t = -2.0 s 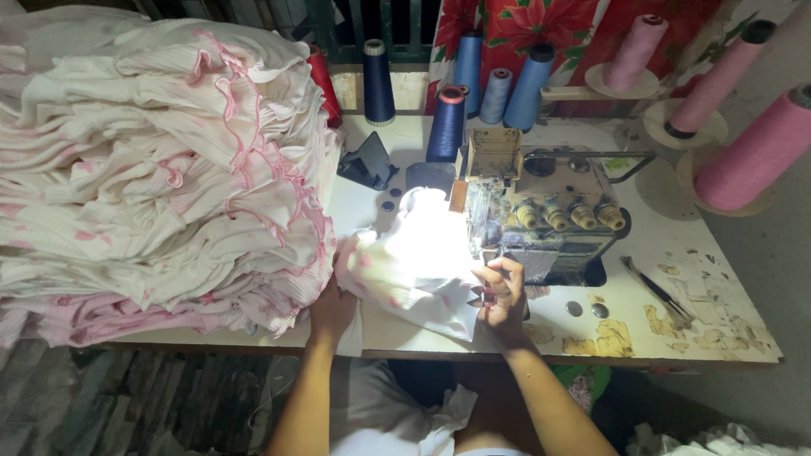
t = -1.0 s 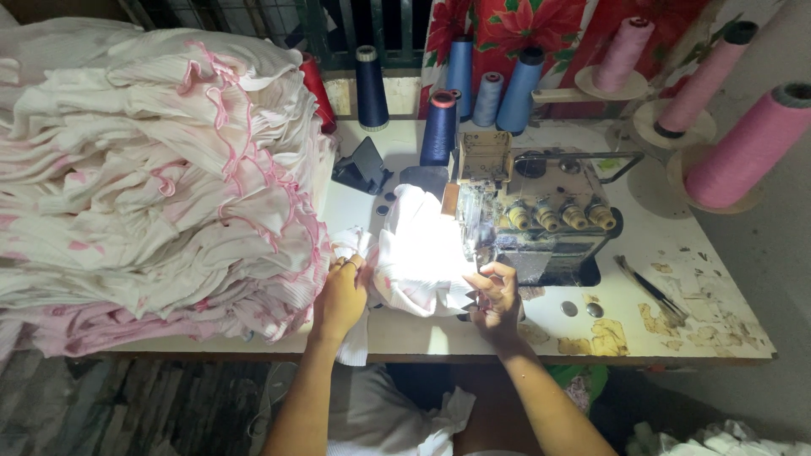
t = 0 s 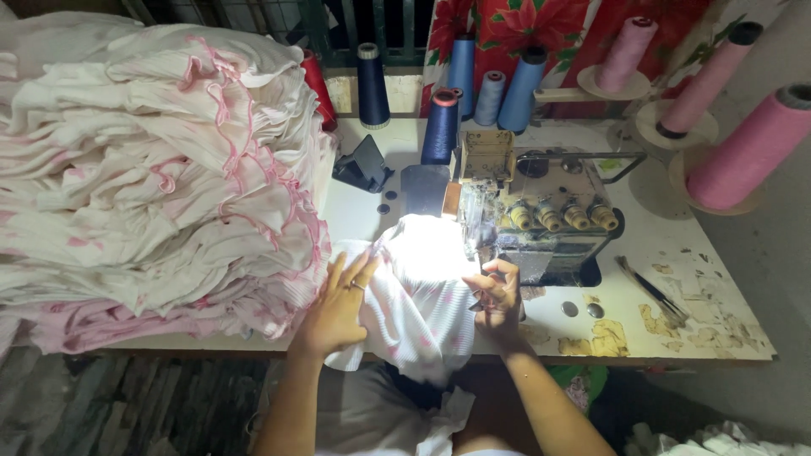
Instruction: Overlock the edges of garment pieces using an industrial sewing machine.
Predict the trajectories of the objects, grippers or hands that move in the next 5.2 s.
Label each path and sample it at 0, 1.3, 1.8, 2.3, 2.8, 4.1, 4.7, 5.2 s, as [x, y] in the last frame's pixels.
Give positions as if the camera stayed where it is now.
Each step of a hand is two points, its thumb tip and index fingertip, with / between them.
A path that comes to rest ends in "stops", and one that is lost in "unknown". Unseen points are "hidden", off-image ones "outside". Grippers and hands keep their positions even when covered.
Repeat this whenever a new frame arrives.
white garment with pink print: [416, 291] [410, 283] [414, 272] [398, 252] [391, 243] [377, 258] [380, 255] [369, 259]
pink-handled thread snips: [485, 301] [482, 299] [482, 303] [485, 304] [484, 305] [477, 252] [487, 236] [529, 253]
left hand: [362, 331]/[382, 264] [362, 298]/[350, 258] [353, 271]/[355, 239] [456, 284]/[425, 279] [441, 267]/[404, 232] [421, 259]/[412, 242] [424, 248]/[418, 244] [421, 264]/[415, 265]
right hand: [468, 285]/[463, 279] [461, 293]/[468, 273] [466, 294]/[470, 276] [457, 305]/[470, 278] [463, 292]/[468, 279] [470, 272]/[489, 264] [479, 241]/[486, 263] [497, 267]/[516, 265]

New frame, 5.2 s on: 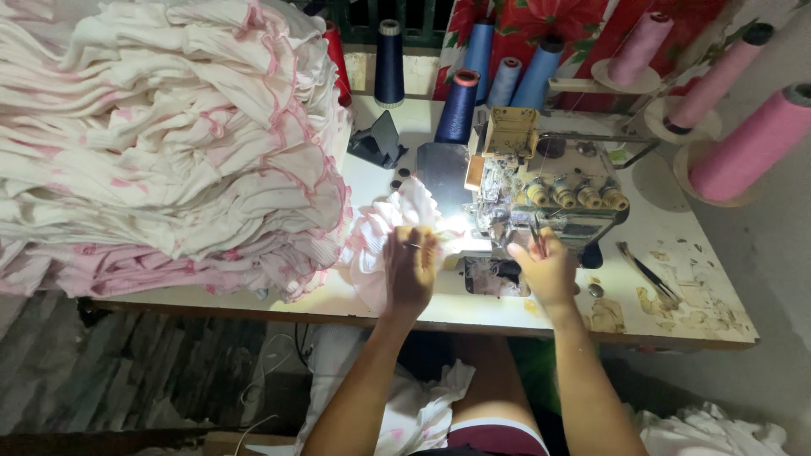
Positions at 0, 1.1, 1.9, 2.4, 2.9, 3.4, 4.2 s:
white garment with pink print: [384, 234] [393, 255] [396, 261] [391, 272] [395, 277] [392, 286] [395, 294]
pink-handled thread snips: [537, 238] hidden [434, 264] [459, 300] [456, 300] [479, 303] [486, 302]
left hand: [435, 242]/[428, 242] [363, 208]/[356, 201] [392, 259]/[395, 243] [390, 298]/[385, 274] [390, 300]/[387, 280] [349, 290]/[344, 286] [363, 271]/[375, 259]
right hand: [505, 250]/[523, 249] [486, 300]/[487, 300] [404, 276]/[419, 251] [431, 306]/[427, 303] [424, 306]/[450, 313] [451, 294]/[456, 292] [457, 293]/[459, 293]

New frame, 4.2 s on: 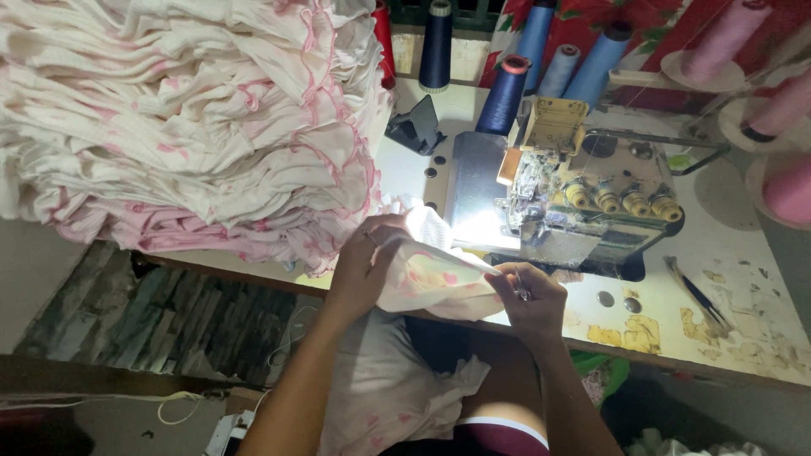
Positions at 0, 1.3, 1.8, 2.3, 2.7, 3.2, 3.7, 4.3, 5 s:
white garment with pink print: [428, 266] [466, 260] [468, 262] [471, 249] [463, 250] [462, 256] [451, 227] [446, 211] [447, 213]
pink-handled thread snips: [520, 286] [557, 250] [557, 253] [559, 249] [563, 256] [543, 252] [532, 275] [531, 293] [535, 293]
left hand: [400, 239]/[412, 229] [512, 216]/[513, 206] [511, 210]/[512, 203] [508, 196]/[506, 185] [474, 219]/[473, 203] [499, 219]/[500, 215] [492, 304]/[499, 237] [514, 255]/[517, 230] [514, 238]/[502, 211]
right hand: [490, 273]/[493, 275] [527, 255]/[535, 251] [528, 252]/[536, 250] [535, 251]/[541, 248] [531, 252]/[537, 246] [512, 246]/[526, 228] [505, 253]/[510, 251] [522, 272]/[522, 272] [526, 270]/[532, 263]

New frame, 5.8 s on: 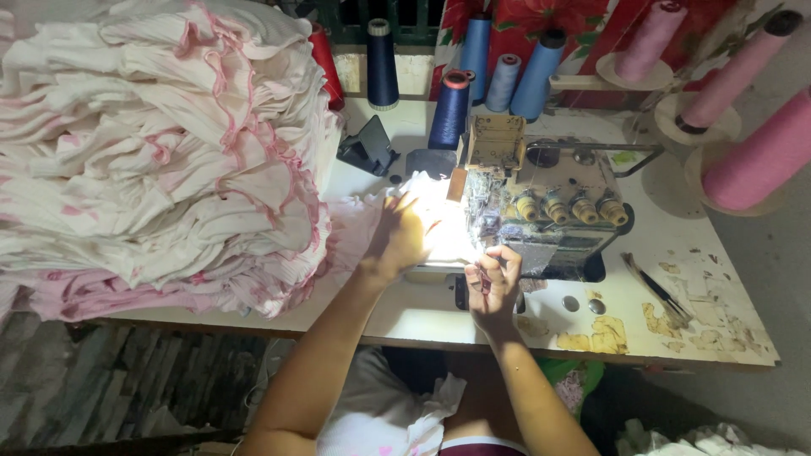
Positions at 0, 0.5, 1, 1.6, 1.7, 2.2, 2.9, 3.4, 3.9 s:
white garment with pink print: [412, 222] [399, 231] [391, 232] [402, 241] [402, 241] [407, 242] [408, 250] [409, 248] [415, 248]
pink-handled thread snips: [484, 281] [462, 323] [472, 304] [481, 284] [481, 284] [487, 293] [486, 287] [488, 293] [491, 294]
left hand: [444, 229]/[431, 224] [458, 256]/[449, 255] [449, 238]/[432, 237] [431, 283]/[435, 272] [433, 284]/[440, 287] [477, 296]/[471, 292] [442, 306]/[438, 284] [454, 293]/[448, 275] [394, 287]/[417, 237]
right hand: [471, 268]/[476, 264] [454, 307]/[451, 299] [454, 283]/[460, 282] [463, 273]/[475, 263] [465, 274]/[473, 264] [471, 278]/[470, 276] [473, 277]/[476, 262] [473, 276]/[470, 269] [474, 276]/[472, 272]

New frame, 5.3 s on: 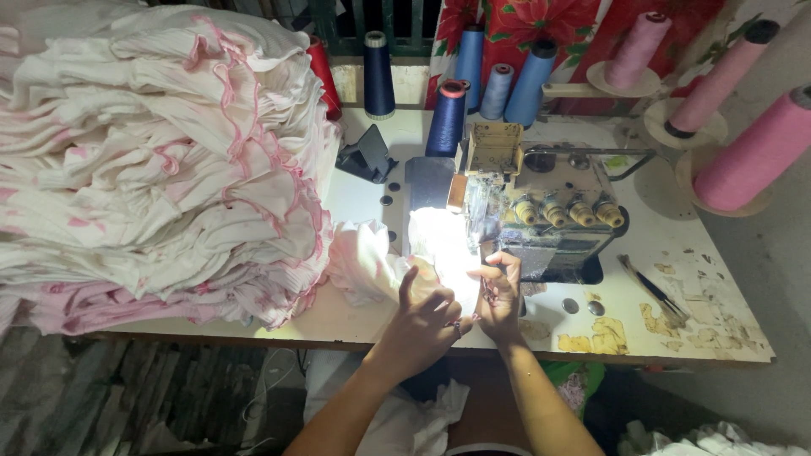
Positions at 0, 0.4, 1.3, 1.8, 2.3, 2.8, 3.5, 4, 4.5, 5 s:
white garment with pink print: [412, 256] [408, 252] [400, 248] [389, 245] [394, 249] [403, 251] [399, 278] [374, 278] [367, 295] [363, 293]
pink-handled thread snips: [484, 294] [489, 295] [490, 289] [497, 285] [493, 260] [499, 239] [507, 279] [442, 316] [413, 288] [471, 302]
left hand: [456, 315]/[464, 322] [478, 303]/[475, 306] [472, 283]/[482, 271] [464, 242]/[453, 243] [450, 232]/[438, 218] [453, 226]/[443, 208] [374, 136]/[366, 117] [385, 304]/[369, 294] [373, 287]/[371, 292] [360, 369]/[350, 353]
right hand: [478, 281]/[468, 274] [476, 281]/[494, 257] [481, 274]/[493, 258] [472, 276]/[496, 271] [489, 271]/[504, 276] [490, 254]/[496, 263] [495, 280]/[486, 292] [420, 311]/[419, 314] [381, 297]/[388, 264] [453, 306]/[464, 288]

